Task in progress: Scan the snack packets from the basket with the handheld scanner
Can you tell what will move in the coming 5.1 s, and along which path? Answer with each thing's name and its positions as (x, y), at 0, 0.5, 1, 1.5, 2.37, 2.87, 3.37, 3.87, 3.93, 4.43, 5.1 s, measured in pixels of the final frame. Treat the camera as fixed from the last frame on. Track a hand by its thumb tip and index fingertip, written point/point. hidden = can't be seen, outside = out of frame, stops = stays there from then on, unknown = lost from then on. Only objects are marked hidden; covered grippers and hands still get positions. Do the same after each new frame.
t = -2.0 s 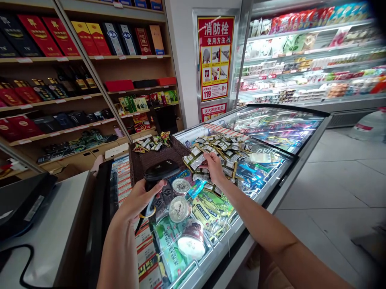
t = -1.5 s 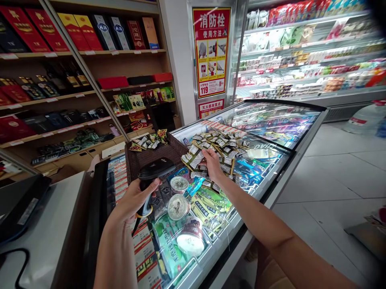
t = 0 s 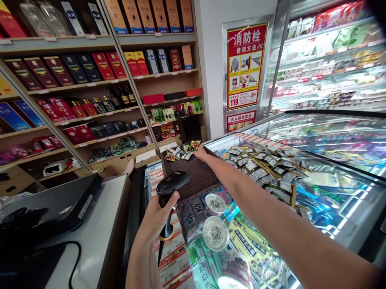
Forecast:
black handheld barcode scanner: (171, 185) (180, 183) (199, 183) (210, 183) (175, 180) (145, 188) (158, 187) (205, 184) (205, 183) (205, 182) (195, 180)
gold-edged snack packets: (194, 147) (210, 148) (245, 164) (241, 166) hidden hidden hidden hidden hidden hidden hidden
gold-edged snack packets: hidden hidden hidden hidden hidden (183, 156) (188, 156) (230, 169) (229, 168) (230, 169) (257, 154)
left hand: (181, 191)/(177, 197) (191, 191)/(186, 195) (212, 195)/(202, 197) (224, 197)/(210, 201) (188, 188)/(179, 191) (157, 191)/(153, 198) (167, 191)/(163, 198) (217, 196)/(208, 199) (217, 195)/(208, 199) (217, 193)/(206, 196) (207, 191)/(197, 195)
right hand: (194, 154)/(197, 148) (201, 154)/(214, 145) (247, 164)/(248, 163) (247, 159)/(243, 158) (254, 152)/(257, 145) (184, 154)/(187, 152) (187, 148)/(188, 149) (240, 164)/(242, 168) (240, 164)/(241, 168) (239, 165)/(241, 170) (257, 155)/(256, 157)

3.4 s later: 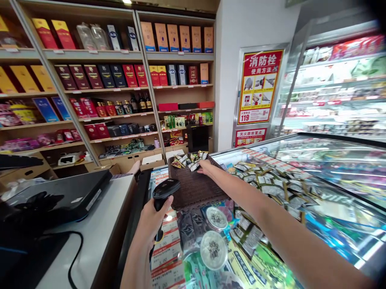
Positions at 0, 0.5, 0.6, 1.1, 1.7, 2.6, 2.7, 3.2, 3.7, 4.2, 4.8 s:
black handheld barcode scanner: (165, 190) (211, 194) (211, 193) (210, 192) (202, 189) (152, 183) (155, 186) (178, 187) (208, 189) (225, 199) (224, 193)
gold-edged snack packets: (195, 165) (236, 183) (235, 182) (236, 184) (265, 172) hidden hidden hidden hidden hidden hidden
gold-edged snack packets: hidden hidden hidden hidden hidden hidden (180, 160) (188, 161) (234, 179) (253, 194) hidden
left hand: (174, 195)/(169, 202) (221, 207)/(212, 209) (221, 206)/(211, 210) (221, 205)/(209, 207) (212, 201)/(201, 204) (162, 189)/(156, 189) (164, 190)/(158, 190) unknown
right hand: (195, 157)/(196, 157) (247, 180)/(249, 185) (247, 180)/(248, 184) (246, 181)/(247, 186) (265, 174)/(264, 175) (193, 167)/(190, 163) (188, 167)/(184, 162) (187, 166)/(186, 162) (237, 166)/(235, 167) (259, 185)/(252, 182) unknown

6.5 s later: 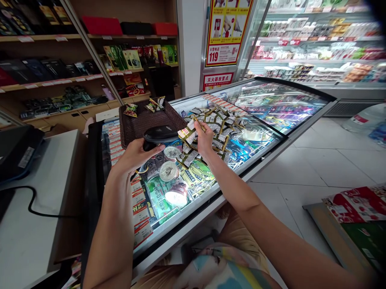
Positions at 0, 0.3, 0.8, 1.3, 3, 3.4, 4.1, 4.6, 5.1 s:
black handheld barcode scanner: (159, 136) (159, 137) (162, 135) (166, 137) (164, 136) (149, 134) (135, 136) (126, 137) (143, 132)
gold-edged snack packets: (189, 133) (189, 133) (186, 136) (187, 136) (217, 122) (246, 131) hidden hidden hidden
gold-edged snack packets: (160, 102) (160, 102) (160, 102) (160, 102) (160, 102) (160, 102) (160, 102) (154, 108) (184, 122)
left hand: (167, 147)/(158, 153) (167, 149)/(158, 153) (170, 144)/(167, 146) (173, 149)/(170, 149) (167, 146)/(160, 142) (157, 144)/(149, 142) unknown
right hand: (196, 121)/(194, 121) (196, 122)/(194, 122) (190, 125)/(192, 127) (185, 128)/(188, 129) (234, 117)/(230, 116) (249, 127)/(252, 123) (157, 101)/(158, 99) (156, 106)/(156, 105) (189, 119)/(190, 114)

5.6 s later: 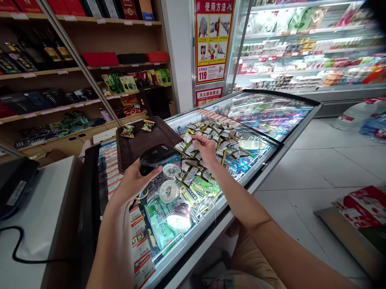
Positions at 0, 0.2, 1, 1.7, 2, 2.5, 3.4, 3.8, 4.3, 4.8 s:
black handheld barcode scanner: (155, 157) (156, 157) (156, 156) (157, 157) (156, 154) (155, 152) (155, 157) (155, 159) (135, 156) (120, 161)
gold-edged snack packets: (186, 145) (186, 146) (186, 146) (186, 147) (181, 149) (180, 156) (191, 150) (225, 135) (240, 138) hidden
right hand: (192, 141)/(191, 137) (192, 142)/(190, 139) (192, 142)/(191, 138) (191, 142)/(191, 139) (184, 147)/(187, 146) (181, 149)/(183, 152) (192, 140)/(194, 145) (223, 131)/(225, 131) (236, 138)/(241, 135) (150, 137)/(148, 133)

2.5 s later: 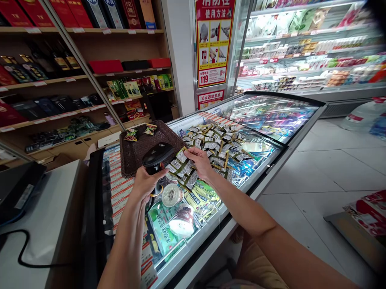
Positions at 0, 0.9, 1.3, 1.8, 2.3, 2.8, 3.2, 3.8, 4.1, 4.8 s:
black handheld barcode scanner: (157, 156) (157, 160) (157, 162) (138, 160) (123, 165) (123, 170) (119, 169) (120, 167) (129, 163) (164, 163)
gold-edged snack packets: (182, 160) (193, 153) (227, 137) (243, 141) hidden hidden hidden hidden hidden hidden
gold-edged snack packets: (151, 128) (151, 128) (151, 128) (151, 128) (151, 128) (151, 128) (144, 135) (142, 134) (167, 135) (192, 153)
right hand: (183, 152)/(185, 155) (194, 143)/(196, 148) (225, 134)/(227, 134) (238, 140)/(244, 138) (152, 141)/(150, 136) (142, 139)/(143, 135) (144, 142)/(142, 135) (134, 128)/(137, 130) (165, 129)/(161, 130) (196, 145)/(196, 147)

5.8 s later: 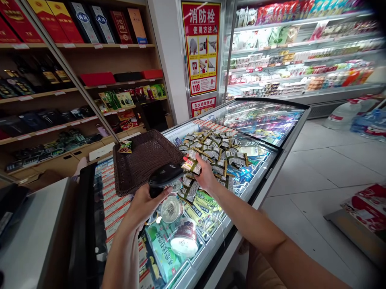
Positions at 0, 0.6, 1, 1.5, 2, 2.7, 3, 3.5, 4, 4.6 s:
black handheld barcode scanner: (164, 177) (167, 176) (167, 175) (162, 175) (101, 183) (95, 189) (109, 181) (140, 171) (151, 170) (154, 179)
gold-edged snack packets: (192, 163) (194, 161) (195, 161) (200, 161) hidden hidden hidden hidden hidden hidden
gold-edged snack packets: (125, 147) (125, 147) (125, 147) (125, 147) (125, 147) (126, 154) (148, 151) (176, 172) (176, 179) (188, 168)
left hand: (175, 188)/(167, 195) (179, 188)/(170, 191) (178, 186)/(170, 193) (171, 187)/(163, 192) (117, 186)/(114, 193) (107, 191)/(108, 202) (122, 185)/(120, 193) (157, 181)/(152, 181) (168, 183)/(160, 183) (163, 194)/(157, 194)
right hand: (194, 153)/(194, 155) (198, 153)/(202, 156) (202, 152)/(201, 153) (196, 159)/(203, 152) (146, 161)/(145, 155) (123, 161)/(129, 155) (142, 156)/(149, 147) (178, 165)/(180, 169) (179, 168)/(178, 174) (189, 155)/(190, 161)

